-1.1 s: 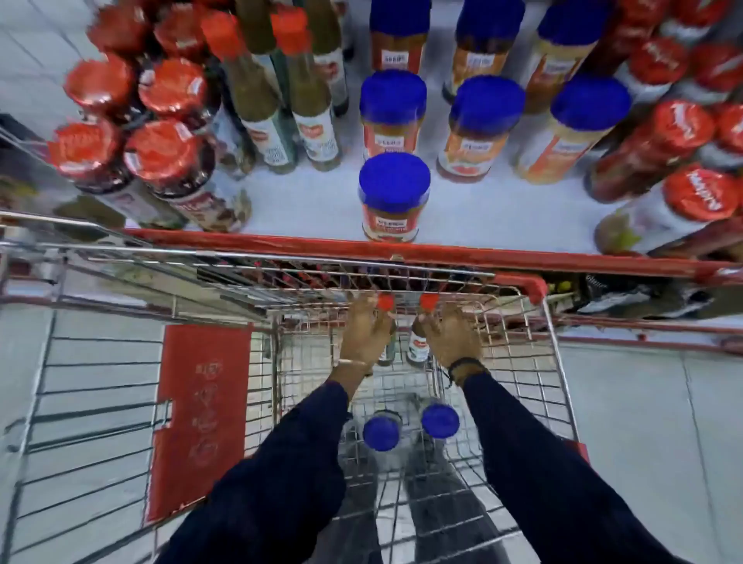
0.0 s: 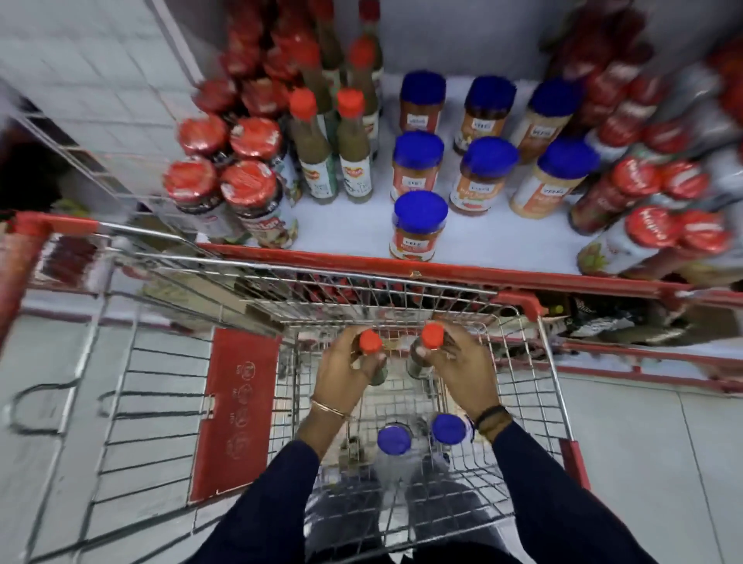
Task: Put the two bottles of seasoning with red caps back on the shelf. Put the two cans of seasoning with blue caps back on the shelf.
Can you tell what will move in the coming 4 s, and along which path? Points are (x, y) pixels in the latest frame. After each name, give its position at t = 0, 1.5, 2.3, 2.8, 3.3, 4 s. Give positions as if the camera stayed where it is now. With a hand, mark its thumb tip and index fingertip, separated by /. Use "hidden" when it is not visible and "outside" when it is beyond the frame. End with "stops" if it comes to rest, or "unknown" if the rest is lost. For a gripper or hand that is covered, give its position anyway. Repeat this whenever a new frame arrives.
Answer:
red-capped green sauce bottle: (374, 358) (317, 215) (311, 205) stops
red-capped green sauce bottle: (423, 352) (354, 213) stops
blue-lidded jar with green label: (395, 440) (395, 440) (395, 440) (401, 440) (422, 416) (519, 256)
blue-lidded jar with orange label: (447, 429) (447, 429) (447, 429) (439, 434) (471, 411) (601, 246)
left hand: (381, 355)/(374, 329) (313, 196)/(307, 153) (402, 406)/(398, 378) (393, 468)/(398, 426) (410, 438)/(415, 400) (529, 273)/(527, 209)
right hand: (419, 351)/(424, 325) (335, 194)/(349, 163) (435, 393)/(439, 370) (451, 456)/(436, 415) (484, 429)/(468, 391) (604, 266)/(602, 209)

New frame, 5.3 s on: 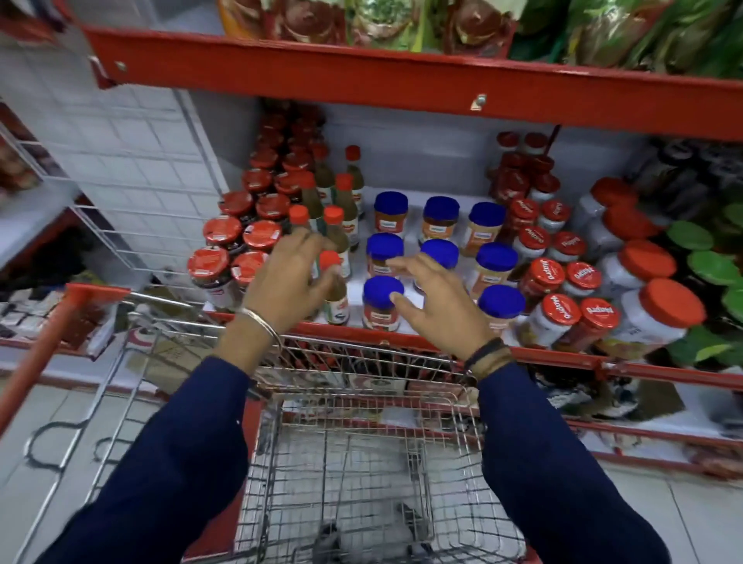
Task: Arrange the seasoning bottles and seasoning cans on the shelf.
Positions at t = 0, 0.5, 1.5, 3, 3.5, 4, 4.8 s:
left hand: (333, 267)/(328, 249) (277, 261)/(303, 247) (304, 285)/(296, 274) (434, 361)/(420, 307) (430, 357)/(425, 302) (449, 361)/(448, 336) (483, 359)/(473, 315)
right hand: (396, 292)/(388, 260) (339, 271)/(315, 253) (323, 284)/(332, 275) (464, 331)/(466, 316) (488, 314)/(462, 311) (543, 339)/(507, 334) (578, 328)/(524, 320)

